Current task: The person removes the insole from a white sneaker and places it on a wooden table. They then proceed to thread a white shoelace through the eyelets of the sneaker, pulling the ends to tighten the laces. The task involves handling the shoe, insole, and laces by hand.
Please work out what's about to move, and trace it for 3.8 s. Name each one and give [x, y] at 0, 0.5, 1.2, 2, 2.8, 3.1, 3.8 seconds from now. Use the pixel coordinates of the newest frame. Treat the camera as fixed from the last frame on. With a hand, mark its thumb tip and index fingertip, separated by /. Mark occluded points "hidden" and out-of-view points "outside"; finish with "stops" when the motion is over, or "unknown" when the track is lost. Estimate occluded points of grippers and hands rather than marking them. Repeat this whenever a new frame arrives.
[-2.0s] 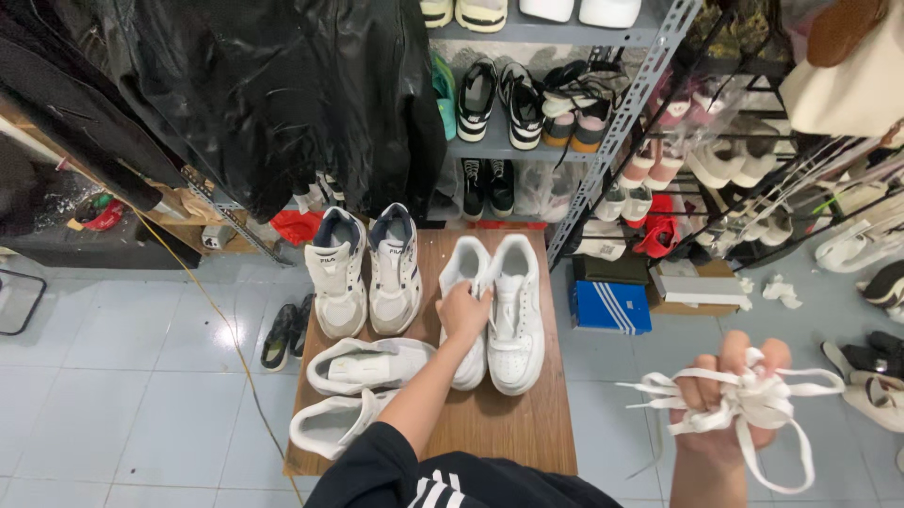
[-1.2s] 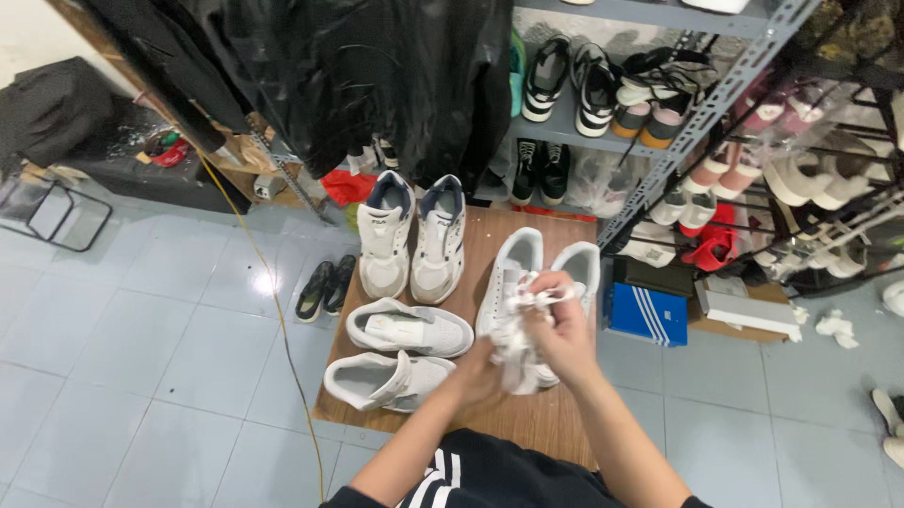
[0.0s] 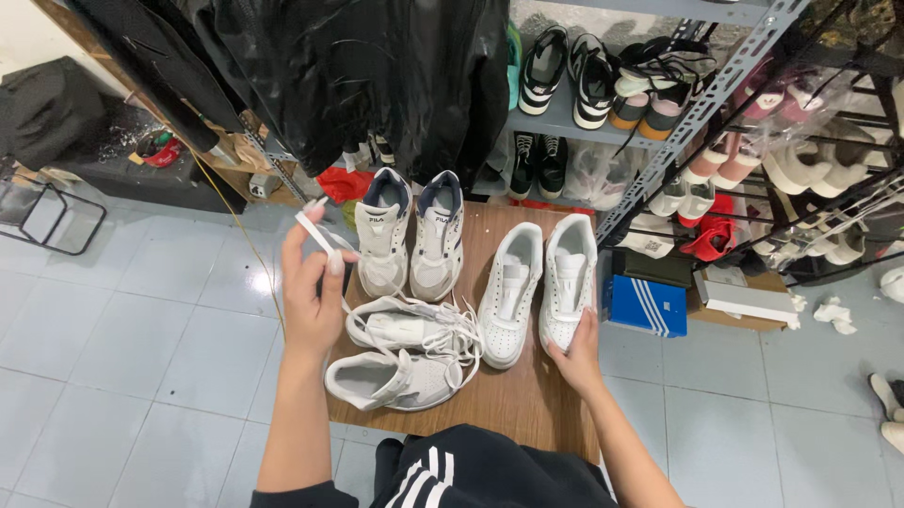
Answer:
bundle of white shoelaces: [452, 339] [452, 339] [437, 344] [487, 343] stops
flat white shoelace: [339, 264] [374, 288] [328, 300] [484, 316] [530, 311] [551, 346] [535, 349]
left hand: [338, 259]/[353, 260] [372, 289]/[380, 300] [240, 383]/[293, 362] [421, 276]/[418, 284] [407, 286]/[400, 295] [461, 337]/[441, 311] [457, 328]/[456, 321]
right hand: [549, 340]/[587, 308] [490, 369]/[497, 333] [446, 320]/[450, 313] [538, 295]/[554, 310] [658, 347]/[660, 360] [625, 372]/[624, 375] [603, 379]/[599, 371]

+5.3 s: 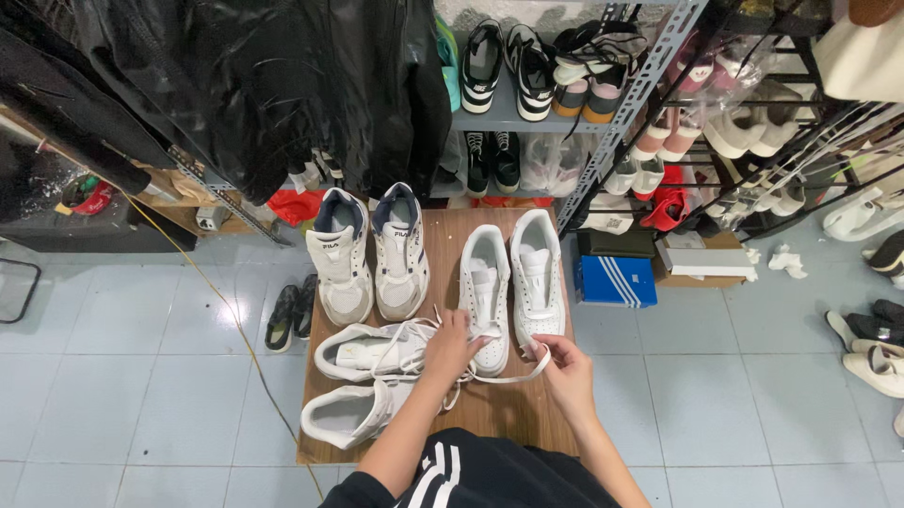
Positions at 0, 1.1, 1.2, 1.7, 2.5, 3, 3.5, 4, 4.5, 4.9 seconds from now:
flat white shoelace: [501, 378] [493, 344] [494, 343] [494, 345] [496, 332] [499, 330] [504, 342] [496, 341] [467, 307] [493, 316]
left hand: [486, 340]/[465, 320] [473, 343]/[470, 340] [478, 335]/[480, 322] [495, 347]/[496, 325] [492, 322]/[496, 334] [492, 320]/[495, 334] [495, 341]/[491, 336] [483, 337]/[482, 331] [448, 288]/[445, 300] [506, 362]/[479, 307]
right hand: [537, 346]/[534, 338] [514, 332]/[521, 321] [510, 334]/[518, 319] [508, 333]/[512, 322] [513, 326]/[493, 305] [508, 327]/[503, 312] [512, 351]/[510, 322] [505, 357]/[506, 322] [503, 355]/[510, 323] [498, 313]/[499, 320]

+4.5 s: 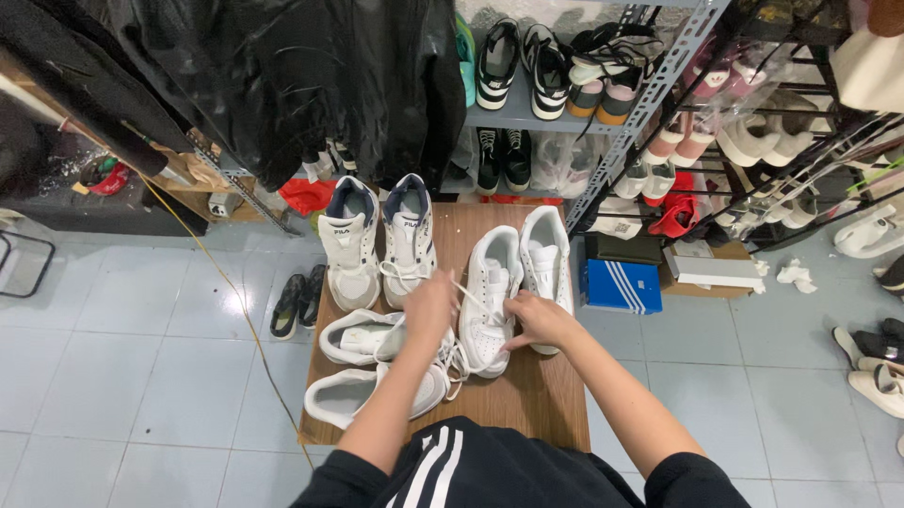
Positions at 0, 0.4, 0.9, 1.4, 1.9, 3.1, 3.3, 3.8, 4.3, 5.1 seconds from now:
flat white shoelace: [472, 299] [497, 310] [551, 262] [522, 287] [484, 326] [586, 308] [581, 326] [509, 326] [493, 331] [495, 336]
left hand: [454, 279]/[450, 291] [508, 355]/[483, 300] [508, 361]/[496, 324] [490, 345]/[481, 339] [426, 336]/[432, 321] [428, 289]/[427, 279] [445, 296]/[443, 296] [454, 311]/[460, 289] [471, 330]/[473, 308] [468, 330]/[467, 318]
right hand: [505, 348]/[513, 317] [502, 306]/[503, 314] [642, 180]/[616, 201] [567, 259]/[563, 226] [506, 336]/[502, 325] [771, 353]/[736, 357] [762, 363]/[734, 373] [529, 327]/[539, 314] [484, 351]/[489, 346] [505, 345]/[504, 338]

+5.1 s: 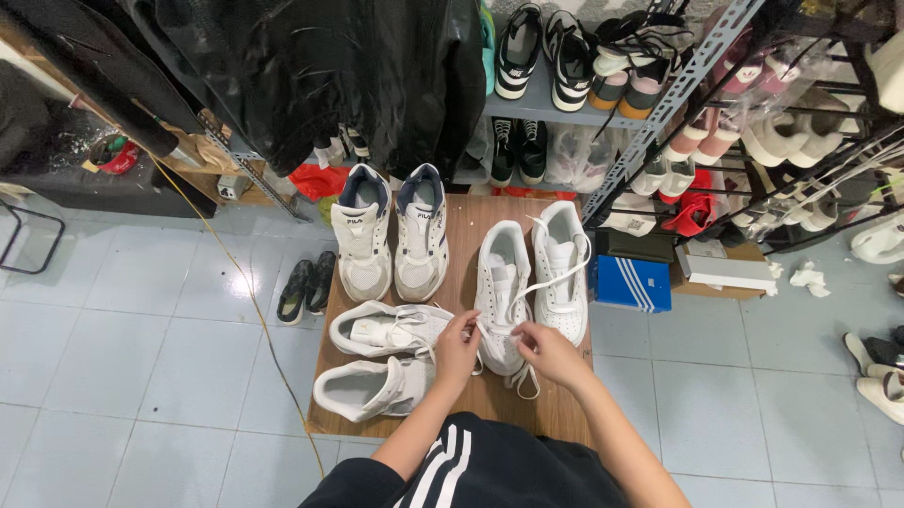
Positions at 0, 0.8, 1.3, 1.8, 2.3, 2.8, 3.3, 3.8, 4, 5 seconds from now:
flat white shoelace: [506, 334] [501, 344] [503, 346] [507, 339] [505, 328] [505, 326] [521, 292] [507, 327] [504, 333] [488, 385]
left hand: [478, 328]/[477, 315] [482, 330]/[480, 324] [490, 328]/[487, 327] [486, 319]/[476, 309] [494, 321]/[494, 304] [492, 319]/[493, 306] [497, 326]/[493, 308] [503, 370]/[492, 306] [507, 374]/[480, 313] [478, 344]/[481, 356]
right hand: [515, 344]/[514, 337] [498, 326]/[499, 318] [501, 329]/[500, 323] [501, 329]/[498, 323] [503, 323]/[495, 313] [505, 319]/[498, 312] [579, 250]/[579, 247] [510, 329]/[501, 318] [501, 330]/[499, 318] [499, 326]/[499, 321]

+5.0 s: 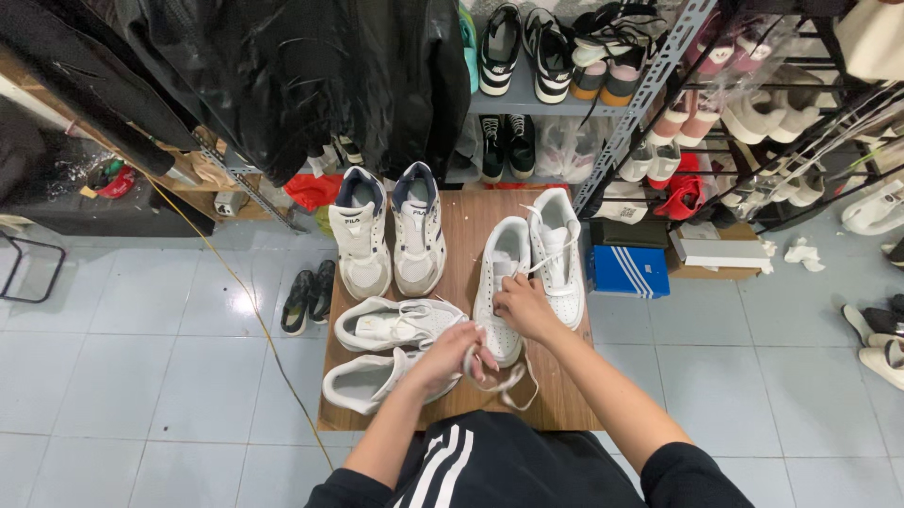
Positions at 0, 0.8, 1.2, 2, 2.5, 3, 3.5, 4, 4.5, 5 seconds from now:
flat white shoelace: [492, 371] [512, 262] [504, 267] [508, 298] [507, 305] [520, 302] [515, 321] stops
left hand: [480, 331]/[483, 343] [506, 339]/[478, 281] [491, 245]/[497, 231] [470, 246]/[478, 247] [487, 265]/[497, 267] [506, 302]/[510, 300] [509, 310]/[506, 301] [511, 316]/[512, 304] [513, 319]/[515, 307] [518, 312]/[523, 309]
right hand: [500, 314]/[499, 309] [566, 184]/[555, 172] [521, 226]/[520, 215] [566, 195]/[558, 206] [513, 329]/[507, 341] [552, 279]/[540, 274] [520, 318]/[514, 318] [534, 299]/[524, 297] stops

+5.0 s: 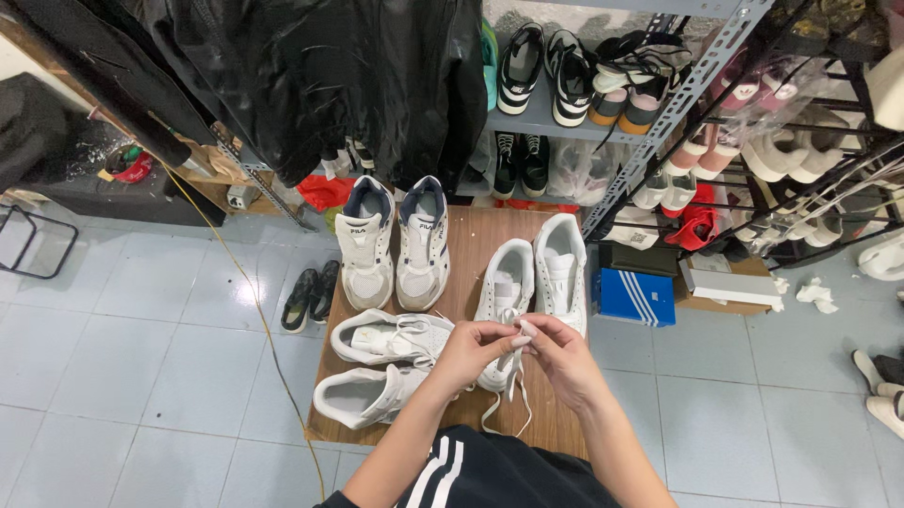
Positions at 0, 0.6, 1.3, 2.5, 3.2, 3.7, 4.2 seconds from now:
white leather sneaker: [504, 312] [504, 312] [504, 312] [497, 331] stops
flat white shoelace: [514, 354] [513, 347] [513, 325] [512, 174] [448, 270] [496, 218] [502, 207]
left hand: [519, 340]/[524, 337] [510, 318]/[514, 314] [522, 240]/[528, 236] outside [381, 243]/[364, 235] [507, 77]/[508, 107] [539, 36]/[524, 73]
right hand: [532, 331]/[523, 321] [550, 321]/[536, 320] [524, 387]/[510, 400] [501, 393]/[503, 406] [508, 391]/[507, 403] [504, 392]/[509, 403] [503, 395]/[512, 410]

